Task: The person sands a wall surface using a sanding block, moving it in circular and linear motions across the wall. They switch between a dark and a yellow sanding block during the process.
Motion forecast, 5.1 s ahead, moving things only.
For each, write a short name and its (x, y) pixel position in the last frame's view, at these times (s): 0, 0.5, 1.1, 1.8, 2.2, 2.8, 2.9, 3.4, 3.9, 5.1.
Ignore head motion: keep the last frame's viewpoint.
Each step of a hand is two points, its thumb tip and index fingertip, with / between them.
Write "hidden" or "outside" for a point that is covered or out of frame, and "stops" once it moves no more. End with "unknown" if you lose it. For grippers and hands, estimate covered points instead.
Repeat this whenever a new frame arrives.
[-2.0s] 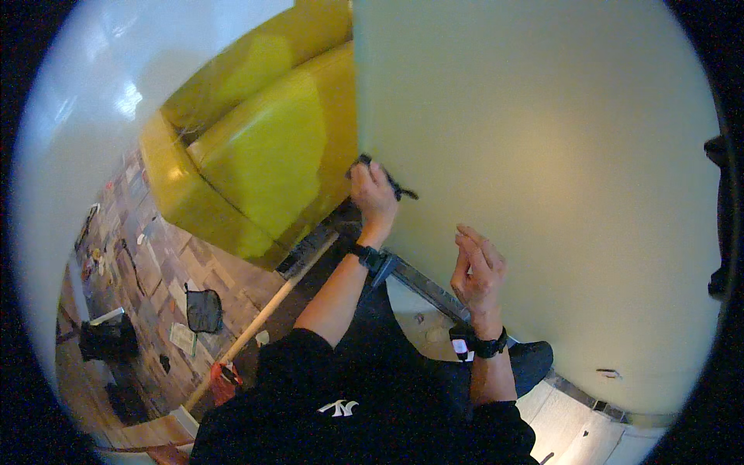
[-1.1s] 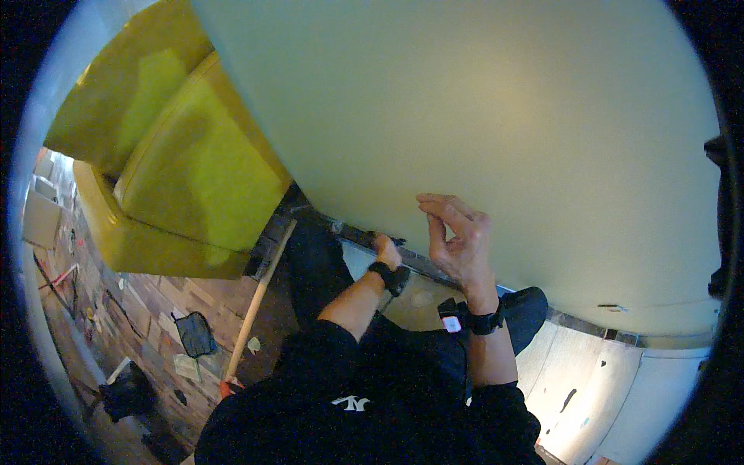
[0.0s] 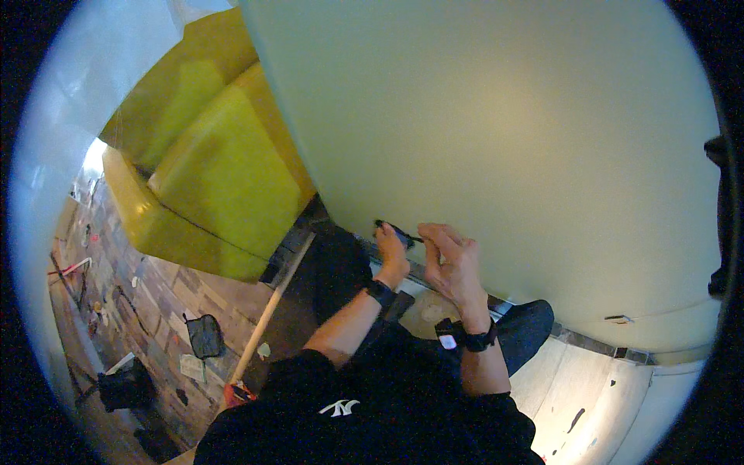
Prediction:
yellow and grey cloth: (396, 235) (383, 224) (342, 168) (410, 200) (429, 243) (464, 229) (476, 233) (472, 236) (452, 253) (461, 293)
left hand: (379, 222)/(385, 222) (384, 218)/(383, 220) (375, 183)/(365, 179) (436, 234)/(434, 218) (427, 253)/(422, 245) (450, 224)/(446, 225) (458, 222)/(455, 225) (456, 223)/(452, 225) (430, 235)/(436, 228) (437, 284)/(436, 259)
right hand: (435, 239)/(426, 230) (442, 268)/(435, 260) (439, 273)/(432, 265) (441, 283)/(439, 275) (429, 267)/(427, 264) (494, 237)/(490, 232) (504, 249)/(507, 240) (485, 261)/(495, 257) (459, 289)/(458, 283) (487, 280)/(485, 278)

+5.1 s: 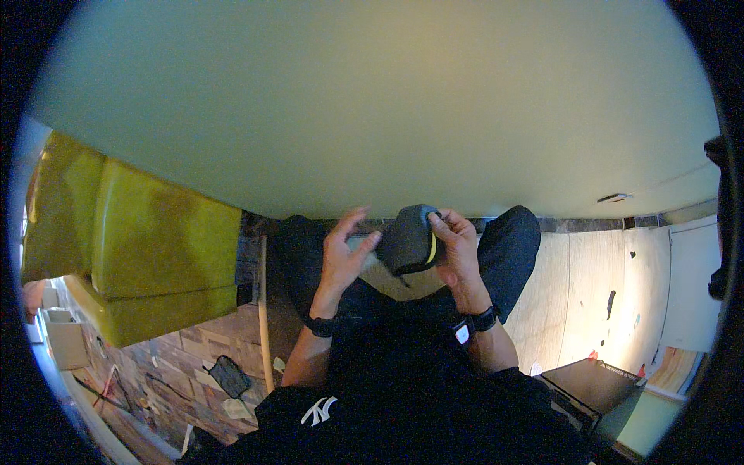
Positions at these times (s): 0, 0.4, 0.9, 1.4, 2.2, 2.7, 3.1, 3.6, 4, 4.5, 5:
yellow and grey cloth: (408, 241) (415, 241) (401, 246) (417, 255) (403, 239) (402, 238) (402, 253) (386, 246) (384, 244) (389, 247) (399, 260)
left hand: (381, 240)/(370, 214) (398, 236)/(401, 221) (383, 250)/(385, 238) (412, 272)/(405, 258) (387, 223)/(375, 214) (381, 224)/(386, 220) (392, 240)/(396, 236) (370, 221)/(376, 215) (367, 217)/(370, 212) (381, 232)/(385, 222) (363, 256)/(380, 243)
right hand: (431, 215)/(428, 213) (420, 228)/(420, 221) (461, 225)/(450, 221) (438, 259)/(430, 264) (427, 246)/(427, 215) (410, 230)/(403, 224) (413, 233)/(405, 229) (396, 268)/(393, 252) (399, 277)/(393, 263) (408, 239)/(399, 238) (424, 243)/(419, 248)

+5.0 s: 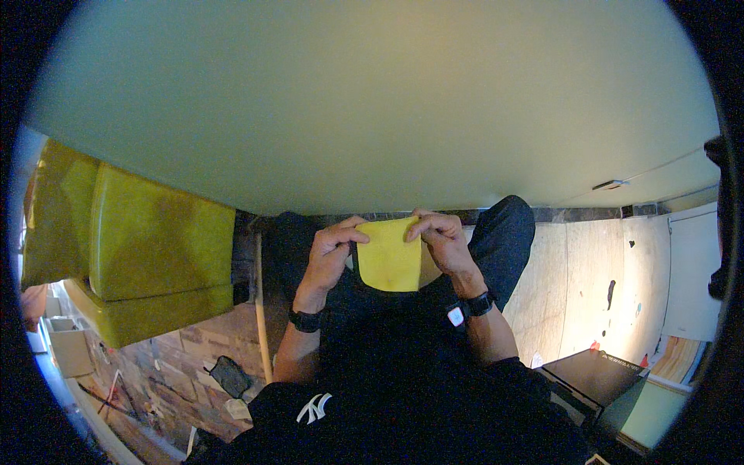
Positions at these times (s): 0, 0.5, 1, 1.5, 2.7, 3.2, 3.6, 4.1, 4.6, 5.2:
yellow and grey cloth: (388, 253) (386, 237) (374, 226) (377, 230) (392, 227) (452, 163) (417, 161) (419, 172) (422, 169) (500, 145)
left hand: (352, 250)/(368, 237) (357, 218)/(372, 218) (359, 222)/(363, 213) (360, 227)/(362, 217) (393, 251)/(406, 240) (370, 221)/(364, 208) (366, 208)/(357, 198) (404, 188)/(404, 200) (400, 167)/(415, 172) (483, 149)/(490, 159)
right hand: (413, 235)/(408, 241) (405, 222)/(401, 215) (393, 240)/(400, 232) (391, 242)/(395, 240) (409, 221)/(399, 220) (436, 181)/(454, 174) (399, 184)/(421, 158) (413, 186)/(429, 171) (433, 174)/(439, 179) (512, 153)/(505, 163)

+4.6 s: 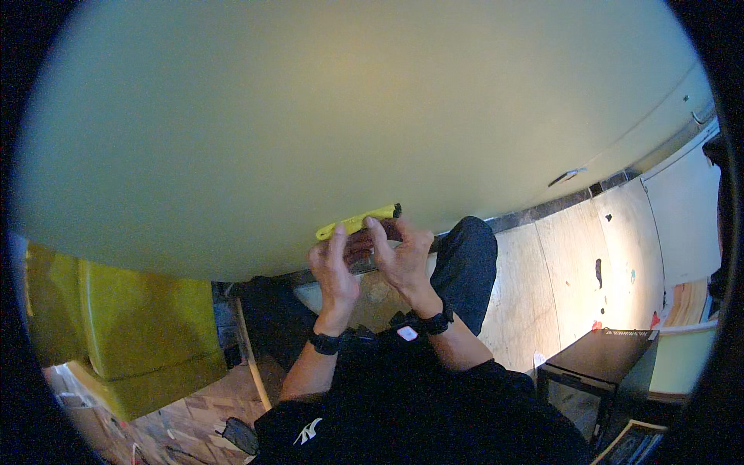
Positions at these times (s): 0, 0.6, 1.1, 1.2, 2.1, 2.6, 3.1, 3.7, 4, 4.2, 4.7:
yellow and grey cloth: (359, 221) (428, 180) (430, 206) (458, 179) (501, 177) (483, 166) (498, 177) (543, 168) (578, 149) (562, 166) (528, 186)
left hand: (335, 225)/(353, 225) (408, 192)/(421, 197) (418, 210)/(422, 217) (441, 193)/(445, 199) (437, 204)/(444, 203) (421, 202)/(422, 193) (454, 213)/(444, 197) (460, 219)/(453, 203) (460, 216)/(450, 198) (463, 216)/(453, 199) (479, 229)/(470, 213)
right hand: (371, 222)/(379, 225) (442, 185)/(439, 195) (441, 204)/(441, 208) (468, 183)/(464, 188) (513, 176)/(510, 180) (492, 168)/(496, 169) (517, 176)/(512, 178) (543, 167)/(546, 167) (572, 153)/(585, 150) (553, 164)/(565, 163) (520, 187)/(530, 186)

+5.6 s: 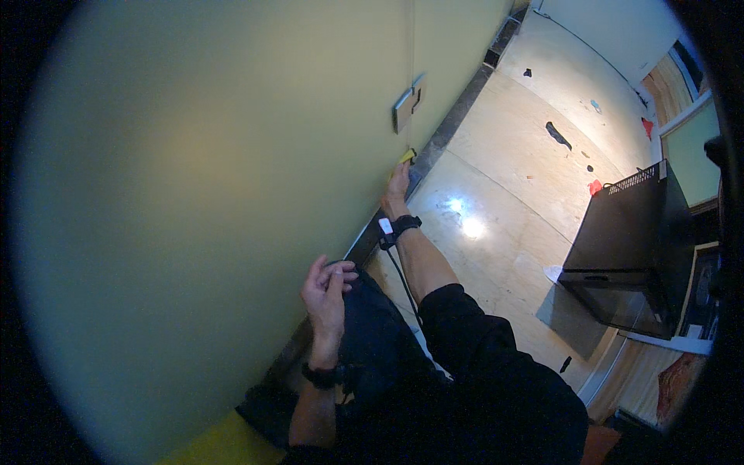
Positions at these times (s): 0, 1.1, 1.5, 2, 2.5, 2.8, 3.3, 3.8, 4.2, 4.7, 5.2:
yellow and grey cloth: (406, 158) (358, 208) (396, 166) (407, 135) (390, 140) (318, 217) (359, 197) (378, 197) (344, 256) (343, 251) (360, 205)
left hand: (338, 266)/(325, 252) (304, 266)/(293, 252) (318, 277)/(308, 263) (325, 276)/(313, 263) (300, 290)/(288, 276) (297, 289)/(287, 277) (295, 302)/(286, 290) (292, 314)/(283, 303) (282, 313)/(273, 304) (283, 321)/(276, 312) (292, 316)/(286, 307)
right hand: (398, 162)/(403, 156) (359, 199)/(353, 197) (393, 168)/(380, 164) (397, 141)/(397, 136) (372, 148)/(395, 136) (310, 238)/(336, 198) (360, 193)/(362, 181) (380, 187)/(366, 187) (350, 235)/(335, 234) (345, 236)/(334, 238) (366, 193)/(354, 190)

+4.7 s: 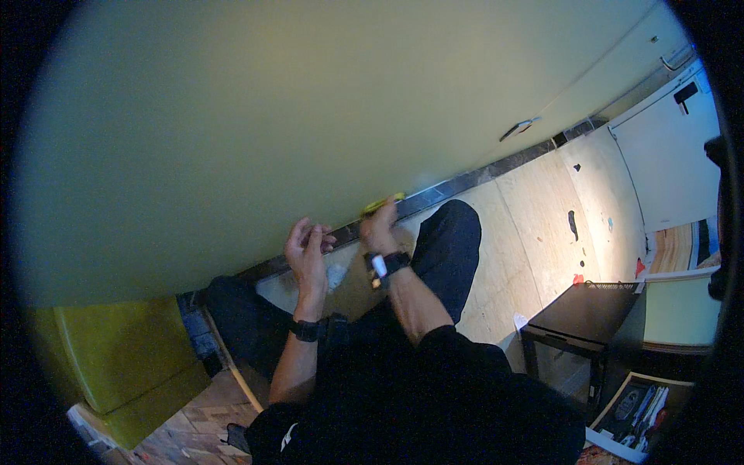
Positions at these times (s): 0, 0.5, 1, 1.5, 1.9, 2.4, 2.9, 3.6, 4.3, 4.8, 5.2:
yellow and grey cloth: (382, 203) (431, 173) (414, 181) (387, 186) (447, 151) (489, 126) (341, 201) (320, 228) (334, 202) (309, 237) (349, 223)
left hand: (316, 227)/(308, 216) (331, 226)/(327, 216) (328, 225)/(322, 215) (320, 224)/(316, 213) (321, 232)/(317, 222) (316, 236)/(311, 225) (303, 238)/(298, 229) (303, 251)/(298, 246) (333, 210)/(336, 208) (298, 248)/(295, 245) (290, 261)/(282, 259)
right hand: (394, 192)/(381, 188) (444, 168)/(432, 160) (427, 173)/(414, 167) (377, 196)/(407, 179) (420, 157)/(454, 149) (470, 133)/(494, 126) (335, 230)/(334, 207) (315, 239)/(320, 226) (354, 207)/(349, 195) (310, 232)/(303, 233) (340, 232)/(345, 216)

